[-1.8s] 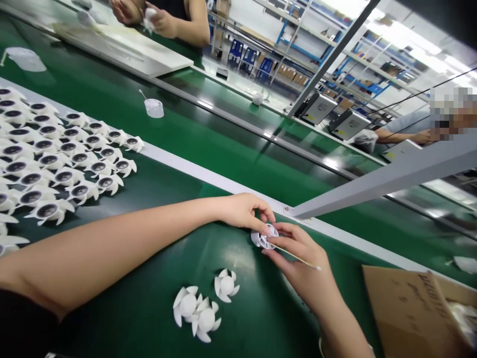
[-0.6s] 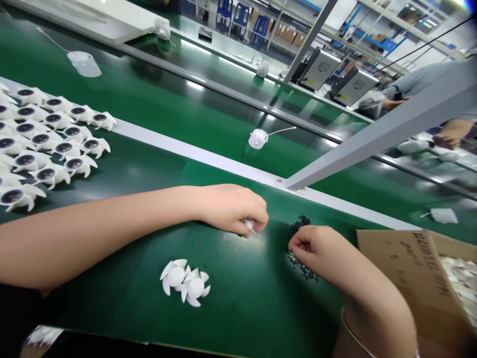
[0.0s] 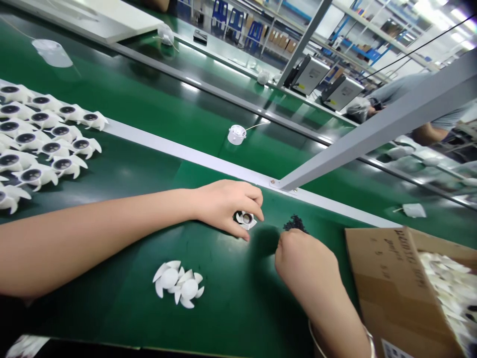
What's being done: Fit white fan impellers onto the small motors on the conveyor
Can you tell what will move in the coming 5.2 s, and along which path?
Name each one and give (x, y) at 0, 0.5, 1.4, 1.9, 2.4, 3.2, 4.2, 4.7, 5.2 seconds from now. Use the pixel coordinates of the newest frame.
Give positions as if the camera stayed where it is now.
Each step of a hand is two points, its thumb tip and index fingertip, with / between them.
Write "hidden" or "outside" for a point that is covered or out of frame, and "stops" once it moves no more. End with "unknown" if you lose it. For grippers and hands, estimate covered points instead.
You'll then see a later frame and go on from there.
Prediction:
small white motor with wire: (414, 210) (414, 210) (414, 210) (414, 210) (330, 233) (268, 251) (251, 211) (248, 161) (246, 113)
white fan impeller: (245, 219) (247, 221) (246, 220) (247, 219) (248, 219) (241, 209) hidden hidden hidden
left hand: (248, 238)/(260, 222) (240, 232)/(255, 220) (239, 229)/(255, 218) (240, 233)/(255, 217) (240, 231)/(255, 217) (233, 222)/(249, 208) (242, 207)/(248, 195) (232, 152)/(233, 151) (244, 171)/(246, 163)
right hand: (292, 247)/(284, 254) (260, 224)/(259, 230) (254, 227)/(252, 230) unknown

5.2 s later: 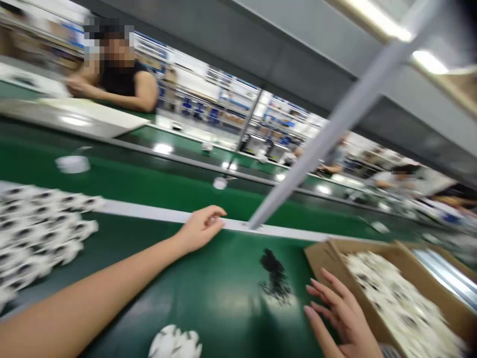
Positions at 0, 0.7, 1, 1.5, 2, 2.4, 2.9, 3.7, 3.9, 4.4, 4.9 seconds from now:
bunch of white fan impellers: hidden hidden hidden (430, 297) (421, 287) (425, 286) (464, 293) (426, 241) (353, 227) (257, 249) (221, 259)
left hand: (227, 225)/(227, 219) (418, 298)/(380, 256) (413, 310)/(393, 254) (419, 304)/(396, 251) (422, 299)/(392, 251) (425, 299)/(416, 274) (464, 303)/(457, 273) (433, 260)/(412, 217) (361, 249)/(349, 209) (258, 278)/(270, 225) (220, 284)/(241, 230)
right hand: (338, 328)/(338, 299) outside/(451, 323) outside/(446, 312) (443, 345)/(428, 305) (430, 324)/(403, 290) (432, 318)/(398, 284) (471, 320)/(433, 280) (427, 272)/(392, 234) (357, 258)/(334, 216) (266, 284)/(261, 227) (236, 280)/(235, 232)

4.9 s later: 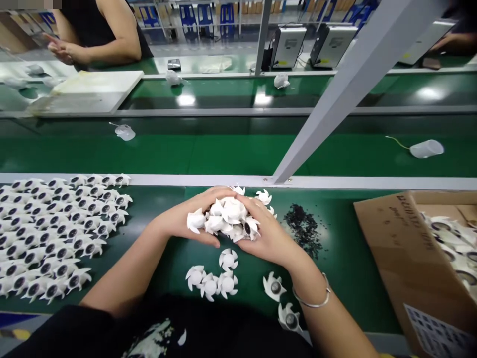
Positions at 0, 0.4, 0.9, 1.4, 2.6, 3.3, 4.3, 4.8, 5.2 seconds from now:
small white motor with wire: (426, 149) (426, 149) (426, 149) (426, 149) (426, 149) (426, 149) (426, 149) (426, 149) (378, 157)
bunch of white fan impellers: (227, 219) (223, 235) (224, 245) stops
left hand: (218, 247)/(239, 194) (204, 246)/(228, 198) (221, 195)/(229, 178) (222, 189)/(232, 180) (235, 193)/(238, 184) (233, 193)/(232, 191) (235, 196)/(239, 191) stops
right hand: (241, 238)/(235, 195) (238, 249)/(229, 215) (263, 294)/(273, 265) (254, 216)/(259, 192) (256, 205)/(251, 201) (253, 194)/(254, 198) (240, 191)/(241, 193) (240, 195)/(238, 190) (253, 141)/(256, 138)

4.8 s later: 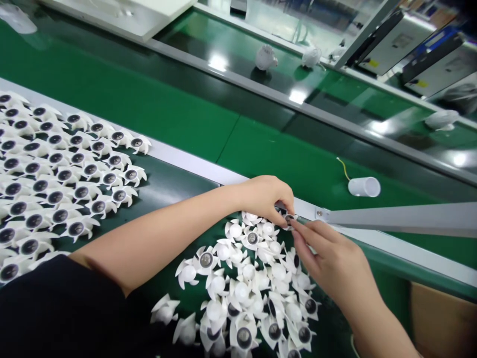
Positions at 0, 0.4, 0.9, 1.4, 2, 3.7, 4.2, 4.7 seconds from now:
small white motor with wire: (364, 187) (343, 202) (317, 220) (299, 217) (187, 119) stops
small white motor with wire: hidden outside outside outside outside outside outside (386, 271)
white fan impeller: hidden hidden hidden hidden (259, 211) (289, 216) stops
left hand: (287, 225)/(293, 220) (285, 223)/(293, 215) (291, 203)/(295, 200) (300, 209)/(296, 205) (254, 219)/(267, 213) (280, 225)/(298, 205) (280, 226)/(304, 204) (300, 205)/(303, 193)
right hand: (300, 233)/(294, 221) (325, 157)/(323, 153) (310, 220)/(321, 210) (294, 225)/(295, 214) (349, 276)/(344, 270) (439, 244)/(426, 232) unknown

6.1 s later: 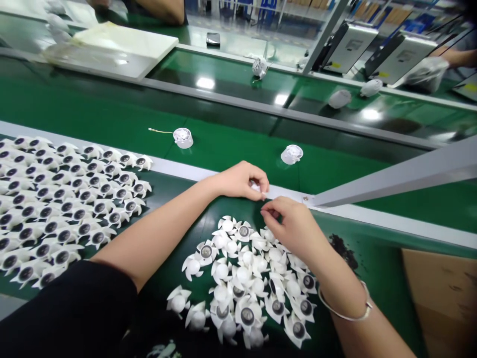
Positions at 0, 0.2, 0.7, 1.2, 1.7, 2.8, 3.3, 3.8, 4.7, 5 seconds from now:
small white motor with wire: hidden hidden hidden hidden hidden (429, 192) (402, 213) (357, 247) (290, 205) (271, 200)
white fan impeller: (258, 189) (250, 169) (254, 178) (274, 207) (272, 206) (276, 203) (276, 201) (276, 202) (273, 201) hidden
left hand: (262, 198)/(263, 195) (259, 172)/(256, 171) (265, 181)/(264, 185) (271, 217)/(280, 204) (269, 213)/(277, 203) (276, 210)/(278, 206) (276, 211)/(278, 206) (276, 212)/(280, 206) (278, 190)/(280, 186) (278, 196)/(278, 194)
right hand: (267, 212)/(262, 213) (247, 203)/(243, 205) (263, 205)/(259, 208) (282, 207)/(279, 209) (279, 208)/(275, 208) (381, 217)/(374, 215) (392, 169)/(401, 183) (395, 219)/(390, 221) (290, 224)/(295, 214) (278, 209)/(275, 204)

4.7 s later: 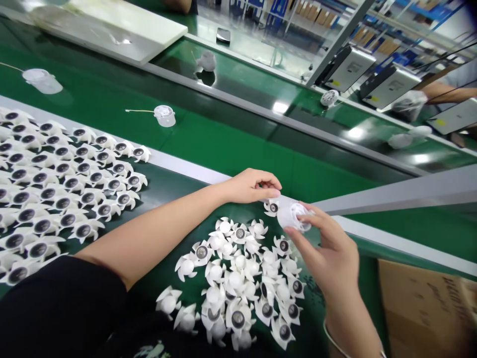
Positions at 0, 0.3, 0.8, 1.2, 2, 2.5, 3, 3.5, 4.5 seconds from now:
small white motor with wire: (292, 214) (272, 206) (273, 208) (276, 205) (331, 182) (331, 182) (331, 182) (331, 182) hidden
left hand: (279, 197)/(280, 193) (277, 203)/(276, 200) (278, 202)/(276, 200) (278, 191)/(273, 190) (270, 228)/(275, 225) (268, 223)/(275, 221) stops
right hand: (288, 231)/(293, 222) (275, 215)/(273, 210) (273, 212)/(272, 208) (278, 208)/(276, 203) (310, 298)/(340, 277) (315, 286)/(337, 259) (316, 281)/(326, 256) (310, 284)/(318, 257) unknown

